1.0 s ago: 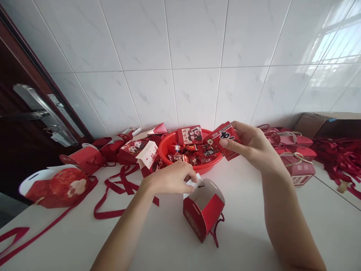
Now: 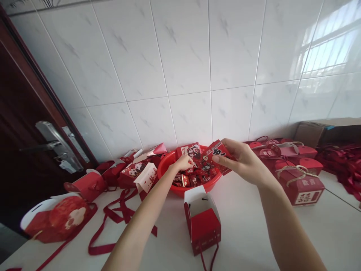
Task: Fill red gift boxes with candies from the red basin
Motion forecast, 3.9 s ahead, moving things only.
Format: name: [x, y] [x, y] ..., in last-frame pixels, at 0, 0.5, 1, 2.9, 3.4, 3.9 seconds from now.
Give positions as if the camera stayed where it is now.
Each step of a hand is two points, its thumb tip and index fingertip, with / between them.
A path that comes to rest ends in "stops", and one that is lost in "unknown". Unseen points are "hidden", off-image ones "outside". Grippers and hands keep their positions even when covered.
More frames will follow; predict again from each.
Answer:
red gift box with cord handles: [203, 222] [203, 222] [203, 222] [190, 238] stops
small red candy carton with black lettering: [219, 157] [219, 158] [219, 159] [199, 185] [194, 188] [197, 187]
red wrapped candy: [193, 165] [189, 169] [192, 166] [193, 235] stops
left hand: [191, 169]/[194, 167] [186, 176]/[190, 172] [193, 171]/[194, 164] [191, 238]/[187, 205] unknown
right hand: [211, 158]/[221, 160] [210, 160]/[222, 161] [211, 160]/[221, 162] [195, 190]/[210, 186] [188, 194]/[202, 193] [191, 193]/[195, 196]

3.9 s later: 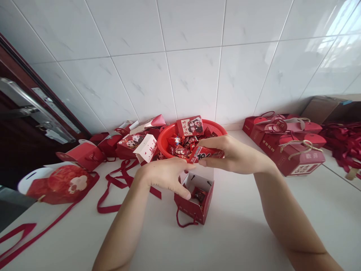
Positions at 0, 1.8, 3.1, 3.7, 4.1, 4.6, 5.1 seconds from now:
red gift box with cord handles: [195, 199] [197, 201] [199, 202] [198, 200] [202, 199] [205, 196] [214, 193]
small red candy carton with black lettering: [204, 156] [200, 193] hidden hidden hidden hidden hidden
left hand: [190, 198]/[193, 173] [190, 199]/[189, 177] [198, 206]/[186, 193] [192, 210]/[195, 182] [206, 193]/[204, 174] [209, 188]/[199, 179] [207, 185]/[211, 168]
right hand: [199, 162]/[203, 165] [214, 185]/[204, 174] [212, 192]/[214, 188] [210, 195]/[205, 190] [216, 182]/[213, 178] [221, 187]/[217, 176] [232, 176]/[226, 163]

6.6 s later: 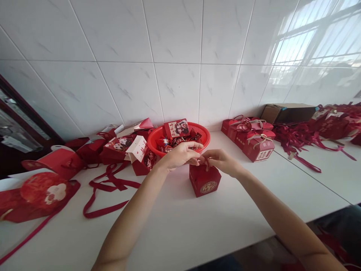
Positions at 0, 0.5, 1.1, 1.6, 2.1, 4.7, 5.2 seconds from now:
red gift box with cord handles: [205, 180] [211, 172] [317, 163] [295, 154] [281, 148] stops
left hand: [204, 156]/[205, 149] [209, 157]/[214, 144] [187, 141]/[186, 136] [176, 137]/[175, 134] [117, 119]/[113, 114] unknown
right hand: [208, 164]/[202, 165] [214, 152]/[214, 146] [315, 134]/[318, 130] unknown

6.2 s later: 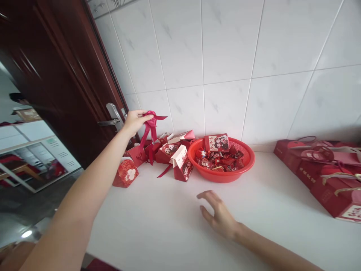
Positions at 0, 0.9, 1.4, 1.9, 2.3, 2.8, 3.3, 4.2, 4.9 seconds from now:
bunch of red ribbons: [151, 126] [321, 171] outside outside hidden hidden hidden hidden hidden
red and cream gift box with cartoon couple: [182, 139] [182, 139] [182, 139] [182, 139] [182, 139] [182, 139] [179, 125] [215, 192] [215, 200]
left hand: [154, 116]/[152, 113] [303, 149]/[306, 148] [290, 174]/[295, 164] [217, 166]/[220, 163] [192, 153]/[192, 152] [168, 150]/[158, 143] [172, 118]/[172, 120] [214, 194]/[216, 187] [216, 211]/[225, 191]
right hand: [204, 206]/[197, 200] [303, 156]/[272, 156] outside unknown

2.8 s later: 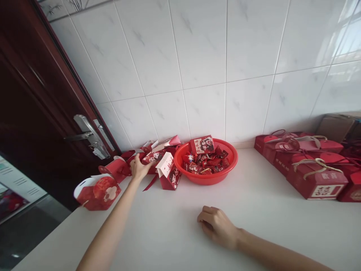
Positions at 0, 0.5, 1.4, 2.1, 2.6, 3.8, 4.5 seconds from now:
red and cream gift box with cartoon couple: [166, 145] [161, 133] [203, 198] [204, 206] [204, 202] [206, 208] [209, 210]
left hand: [152, 160]/[140, 154] [152, 126]/[153, 128] [201, 201]/[203, 193] [204, 219]/[211, 196] [207, 214]/[215, 195] [206, 221]/[217, 204] [210, 233]/[222, 215]
right hand: [205, 223]/[198, 227] [204, 222]/[198, 222] [209, 205]/[211, 186] [210, 208]/[210, 187] [206, 214]/[204, 189] [207, 213]/[203, 190] [210, 211]/[208, 189]

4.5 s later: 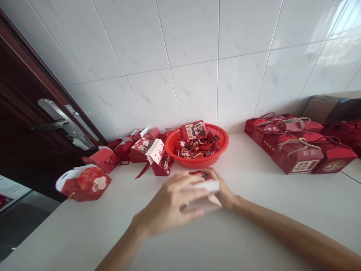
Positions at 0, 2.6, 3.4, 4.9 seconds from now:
red and cream gift box with cartoon couple: [200, 192] [190, 182] stops
red and white wrapped candies: hidden [197, 143] [191, 132] [192, 136]
left hand: [201, 212]/[212, 196] [197, 150]/[198, 146] [193, 132]/[195, 133] [196, 135]/[196, 133]
right hand: [201, 192]/[199, 173] [195, 200]/[196, 172] [197, 141]/[195, 137] [193, 144]/[194, 136]

